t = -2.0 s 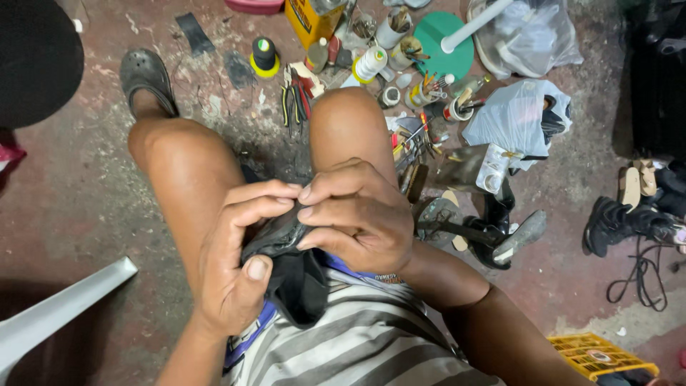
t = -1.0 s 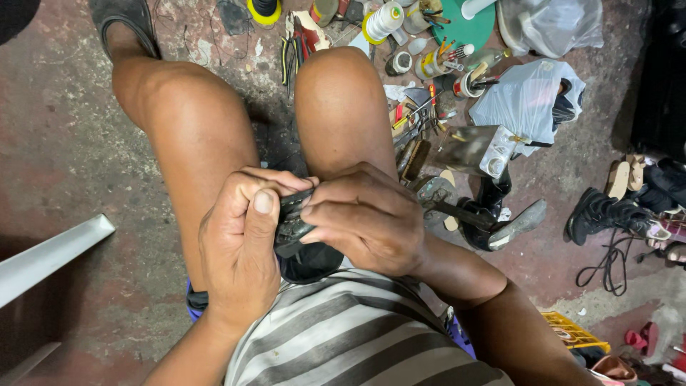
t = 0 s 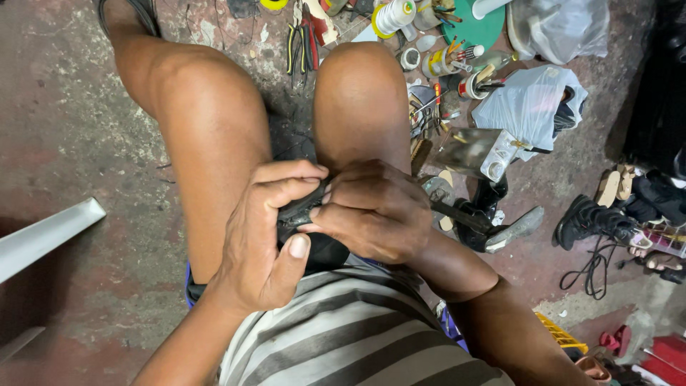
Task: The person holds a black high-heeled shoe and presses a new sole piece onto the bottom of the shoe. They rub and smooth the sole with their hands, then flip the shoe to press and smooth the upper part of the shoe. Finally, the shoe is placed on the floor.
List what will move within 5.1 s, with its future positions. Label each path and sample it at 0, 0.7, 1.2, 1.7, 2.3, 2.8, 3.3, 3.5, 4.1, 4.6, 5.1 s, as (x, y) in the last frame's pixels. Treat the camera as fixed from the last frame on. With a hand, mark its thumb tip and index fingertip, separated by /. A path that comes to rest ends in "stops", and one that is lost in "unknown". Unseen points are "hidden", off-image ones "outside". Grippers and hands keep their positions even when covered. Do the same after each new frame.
black high-heeled shoe: (311, 236) (310, 231) (313, 230) (302, 227) (303, 229) (308, 232) (307, 229) (310, 229) (288, 231) (277, 237) (269, 235)
left hand: (304, 232)/(306, 183) (285, 217)/(295, 186) (287, 215)/(307, 185) (265, 175)/(289, 179) (271, 189)/(296, 184) (298, 217)/(291, 188) (299, 207)/(288, 190) (293, 211)/(288, 194) (203, 224)/(225, 210) (194, 208)/(229, 197) (203, 234)/(222, 193)
right hand: (307, 225)/(320, 212) (308, 222)/(319, 200) (312, 214)/(324, 202) (311, 224)/(318, 215) (304, 211)/(312, 193) (305, 212)/(317, 196) (305, 210)/(305, 183) (306, 215)/(307, 191) (289, 243)/(282, 215) (264, 270)/(268, 229) (272, 240)/(270, 222)

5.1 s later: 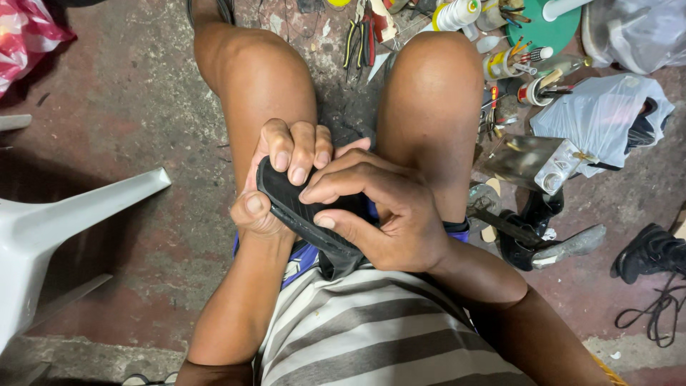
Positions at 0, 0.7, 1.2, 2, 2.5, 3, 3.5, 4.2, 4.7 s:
black high-heeled shoe: (316, 212) (329, 222) (340, 216) (392, 175) (380, 195) (386, 196) (392, 195) (389, 179) (390, 176)
left hand: (259, 202)/(279, 169) (286, 202)/(305, 171) (332, 190)/(323, 164) (393, 180)/(384, 150) (383, 174)/(382, 147) (380, 160)/(383, 147) (390, 166)/(392, 153) (403, 187)/(392, 150) (396, 188)/(383, 149)
right hand: (318, 219)/(318, 200) (313, 208)/(320, 174) (337, 182)/(335, 169) (452, 160)/(406, 115) (405, 164)/(394, 109) (395, 160)/(392, 130) (403, 167)/(401, 133) (413, 179)/(398, 124) (408, 178)/(398, 130)

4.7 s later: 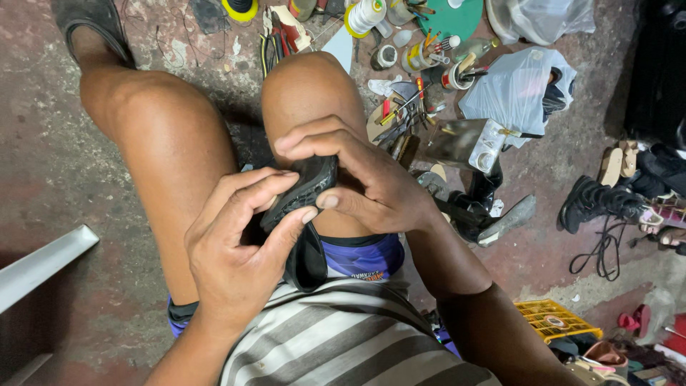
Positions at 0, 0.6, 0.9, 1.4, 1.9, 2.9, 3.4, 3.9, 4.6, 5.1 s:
black high-heeled shoe: (298, 204) (299, 228) (300, 231) (299, 233) (299, 228) (264, 237) (254, 189) (275, 148) (274, 140) (266, 144)
left hand: (310, 212)/(285, 177) (310, 207)/(287, 180) (307, 206)/(283, 183) (302, 206)/(282, 186) (289, 190)/(274, 179) (193, 174)/(203, 164) (143, 112)/(175, 118) (202, 143)/(226, 134) (212, 139)/(228, 119) (248, 155)/(202, 115)
right hand: (315, 205)/(296, 154) (315, 209)/(291, 162) (305, 198)/(298, 167) (307, 202)/(298, 169) (301, 196)/(295, 166) (313, 180)/(266, 175) (302, 207)/(269, 238) (309, 184)/(286, 197) (299, 169)/(283, 188) (299, 180)/(296, 201)

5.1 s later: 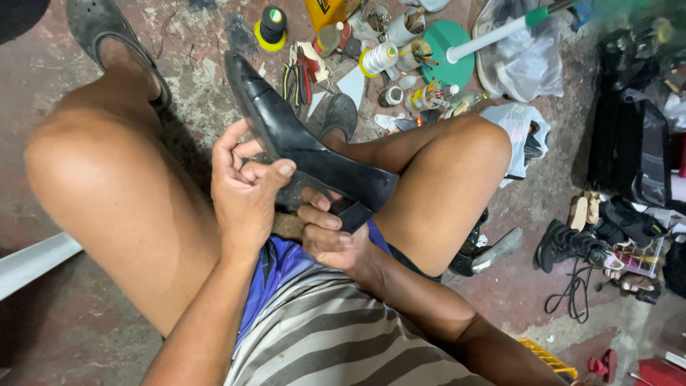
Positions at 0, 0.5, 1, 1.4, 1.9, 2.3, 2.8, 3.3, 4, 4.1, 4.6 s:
black high-heeled shoe: (305, 152) (335, 170) (307, 198) (315, 219) (268, 204) (281, 161) (303, 170) (274, 161) (279, 173) (286, 172) (305, 177)
left hand: (289, 161)/(248, 122) (315, 176)/(279, 120) (232, 133)/(245, 99) (226, 205)/(255, 175) (151, 131)/(179, 101) (244, 175)/(262, 159) (286, 184)/(293, 175) (240, 144)/(249, 139) (252, 142)/(259, 138) (260, 154)/(264, 147) (290, 178)/(296, 167)
right hand: (331, 189)/(327, 206) (349, 189)/(347, 220) (366, 214)/(330, 215) (360, 219)/(350, 215) (336, 248)/(336, 233) (319, 210)/(335, 201) (316, 186)/(330, 183) (316, 254)/(314, 212) (318, 247)/(311, 201) (335, 252)/(323, 211) (319, 211)/(337, 198)

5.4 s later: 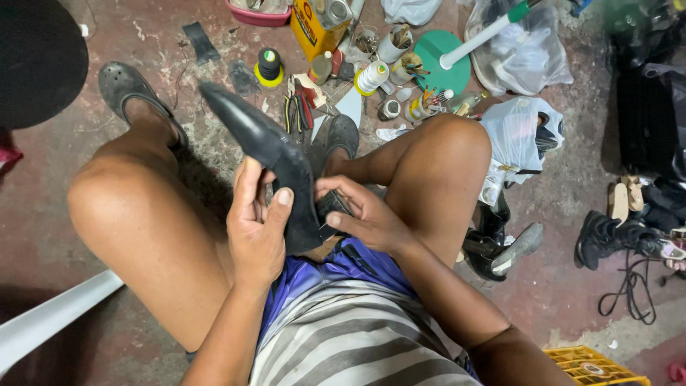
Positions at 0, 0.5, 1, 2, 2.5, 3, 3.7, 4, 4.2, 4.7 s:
black high-heeled shoe: (281, 166) (308, 142) (274, 174) (226, 192) (220, 109) (259, 98) (242, 42) outside (130, 30) (31, 116)
metal cobbler's shoe last stand: (518, 248) (518, 248) (518, 248) (518, 248) (506, 255) (494, 261) (573, 303) outside (673, 133) (257, 46)
left hand: (289, 191)/(263, 148) (155, 212)/(169, 203) (272, 195)/(278, 186) (287, 209)/(289, 193) (270, 155)/(264, 134) (280, 137)/(283, 129) (300, 127)/(284, 75) (232, 61)/(208, 6) (188, 74)/(170, 26) (79, 81)/(28, 32)
right hand: (329, 217)/(315, 189) (362, 173)/(339, 183) (331, 196)/(315, 186) (439, 218)/(444, 196) (506, 241)/(501, 243) (506, 253)/(487, 251) (594, 304)/(554, 291) outside/(685, 271) outside (242, 65)/(248, 64)

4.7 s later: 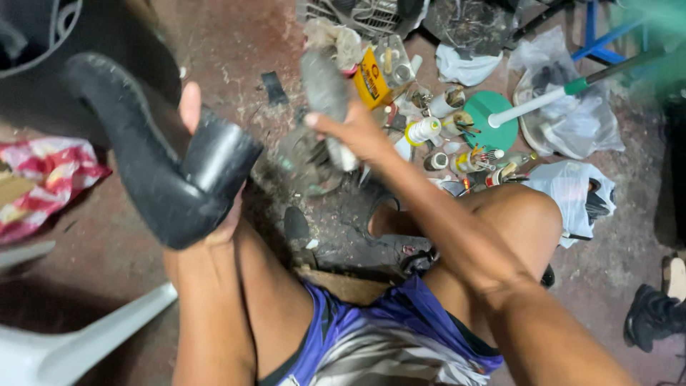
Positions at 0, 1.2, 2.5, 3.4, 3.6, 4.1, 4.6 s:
black high-heeled shoe: (155, 161) (293, 112) (319, 113) (314, 110) (316, 114) (289, 121) (297, 139)
metal cobbler's shoe last stand: (326, 107) hidden (296, 128) stops
left hand: (193, 136)/(165, 99) (339, 184)/(295, 131) (306, 163)/(304, 155) (268, 141)/(263, 126) (217, 135)/(215, 124) (256, 144)/(271, 151) (288, 183)/(308, 181)
right hand: (311, 121)/(314, 119) (343, 148)/(324, 151) (337, 143)/(347, 129) (330, 148)/(348, 130) (327, 116)/(339, 113) (279, 108)/(300, 93) (297, 212)/(311, 169)

